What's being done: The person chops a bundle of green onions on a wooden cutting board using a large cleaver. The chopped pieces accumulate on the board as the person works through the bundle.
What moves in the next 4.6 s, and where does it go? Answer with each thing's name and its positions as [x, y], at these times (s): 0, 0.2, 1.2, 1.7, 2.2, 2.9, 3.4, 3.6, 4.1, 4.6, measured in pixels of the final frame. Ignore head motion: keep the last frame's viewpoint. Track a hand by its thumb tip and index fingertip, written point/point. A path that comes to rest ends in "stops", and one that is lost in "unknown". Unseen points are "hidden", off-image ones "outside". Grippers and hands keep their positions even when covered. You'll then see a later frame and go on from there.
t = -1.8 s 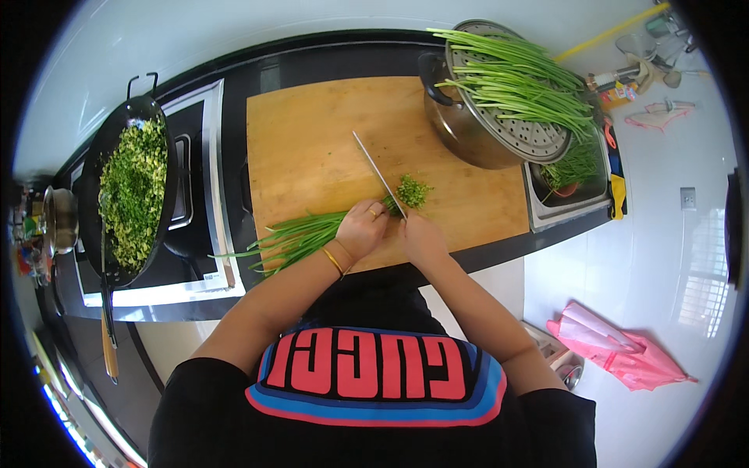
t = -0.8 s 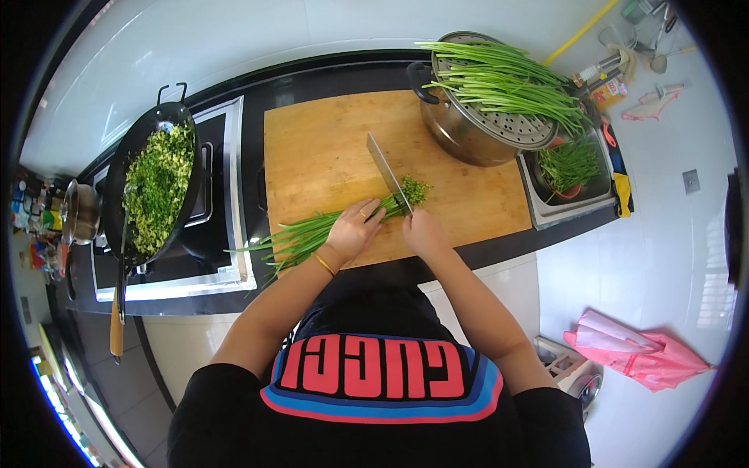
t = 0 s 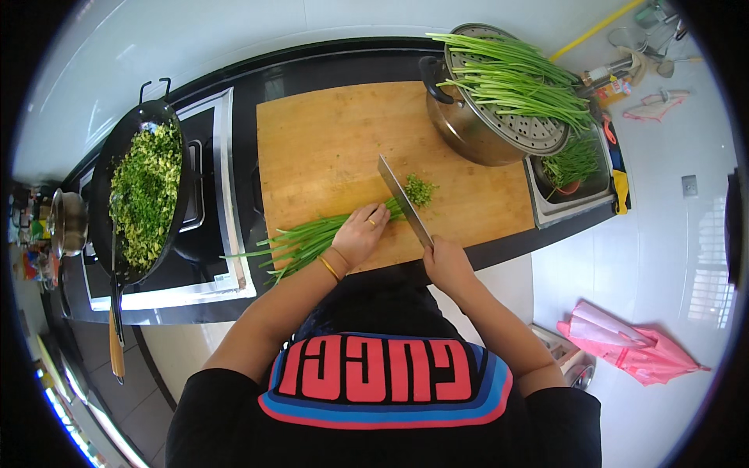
large steel cleaver: [407, 206] [409, 211] [390, 188] [407, 211] [390, 188] [411, 207] [403, 201] [400, 184] [404, 208] [404, 183]
right hand: [426, 247]/[433, 252] [428, 251]/[434, 255] [409, 228]/[412, 230] [430, 253]/[434, 258] [408, 229]/[413, 233] [431, 249]/[436, 255] [420, 239]/[426, 243] [414, 222]/[419, 228] [424, 249]/[431, 252] [417, 221]/[422, 227]

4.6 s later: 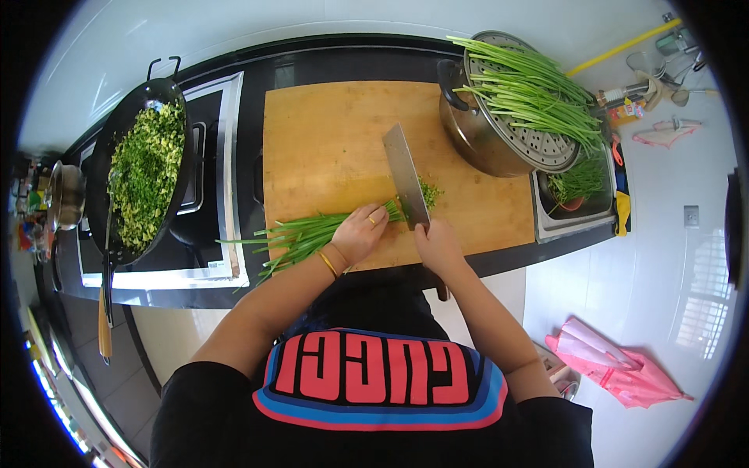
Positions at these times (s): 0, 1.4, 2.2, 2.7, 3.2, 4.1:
large steel cleaver: [408, 186] [409, 208] [408, 187] [403, 205] [406, 174] [395, 190]
right hand: [418, 225]/[423, 232] [425, 248]/[430, 252] [419, 227]/[424, 231] [420, 243]/[425, 249] [415, 215]/[419, 222] [409, 233]/[416, 239]

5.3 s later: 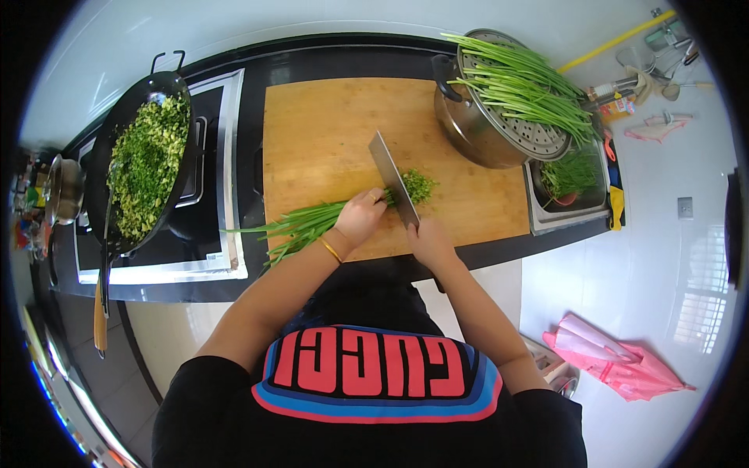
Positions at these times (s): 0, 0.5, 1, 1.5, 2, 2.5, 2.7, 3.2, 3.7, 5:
large steel cleaver: [397, 187] [401, 192] [401, 190] [406, 196] [390, 180] [405, 199] [403, 203] [400, 183] [385, 180] [388, 175]
left hand: [379, 211]/[382, 207] [366, 221]/[367, 215] [374, 215]/[376, 205] [369, 218]/[378, 204] [372, 221]/[379, 207] [373, 221]/[379, 207] [372, 223]/[379, 208] [372, 220]/[379, 206] [374, 226]/[380, 211] [371, 221]/[376, 209]
right hand: [407, 226]/[415, 233] [409, 231]/[415, 237] [411, 229]/[416, 235] [421, 236]/[425, 241] [405, 224]/[411, 227] [421, 238]/[426, 243] [420, 242]/[426, 246] [413, 225]/[420, 231] [399, 223]/[406, 227] [400, 214]/[403, 219]

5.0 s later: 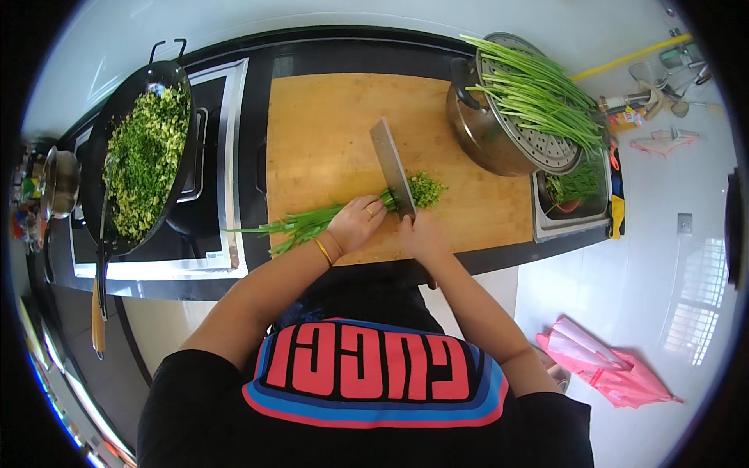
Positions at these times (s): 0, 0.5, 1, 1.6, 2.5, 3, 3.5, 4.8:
large steel cleaver: [396, 175] [405, 207] [404, 189] [406, 204] [396, 185] [396, 208] [371, 180] [412, 191]
right hand: [407, 216]/[409, 221] [420, 246]/[425, 253] [417, 232]/[424, 240] [425, 247]/[429, 252] [411, 227]/[417, 233] [416, 253]/[422, 258] [391, 222]/[397, 224] [422, 231]/[428, 239]

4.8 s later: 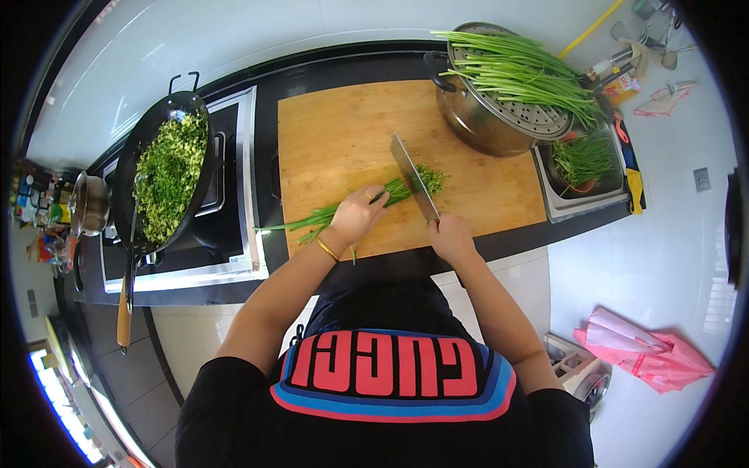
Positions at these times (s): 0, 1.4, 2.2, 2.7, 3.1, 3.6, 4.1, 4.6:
large steel cleaver: [417, 185] [407, 174] [399, 178] [415, 195] [399, 172] [414, 196] [407, 168] [413, 197]
right hand: [431, 222]/[438, 230] [423, 207]/[428, 216] [416, 216]/[423, 223] [434, 233]/[442, 240] [417, 209]/[422, 215] [433, 234]/[440, 241] [422, 206]/[430, 217] [431, 234]/[440, 242]

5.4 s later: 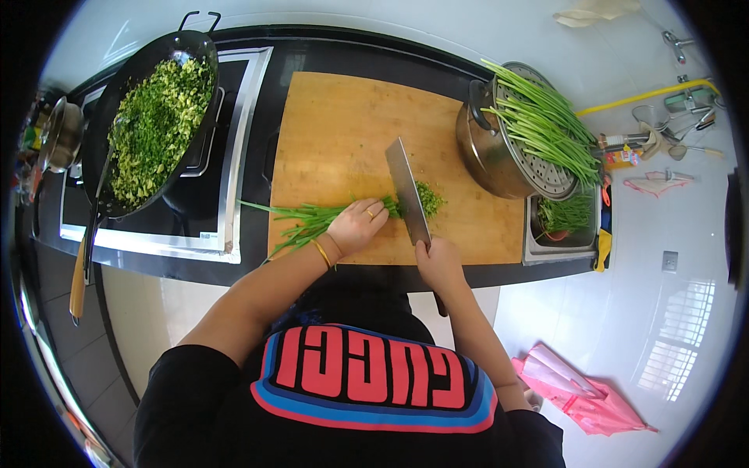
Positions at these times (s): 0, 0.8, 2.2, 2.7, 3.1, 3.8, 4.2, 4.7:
large steel cleaver: [411, 199] [403, 185] [402, 214] [386, 181] [399, 192] [402, 170] [404, 211] [408, 191]
left hand: [376, 224]/[384, 211] [376, 226]/[384, 213] [377, 226]/[383, 214] [378, 228]/[382, 215] [375, 215]/[374, 196] [370, 219]/[373, 210] stops
right hand: [419, 242]/[424, 252] [409, 226]/[411, 239] [413, 255]/[418, 263] [395, 222]/[400, 230] [404, 232]/[406, 241] [407, 212]/[409, 221] [416, 252]/[421, 262] [415, 235]/[419, 245]

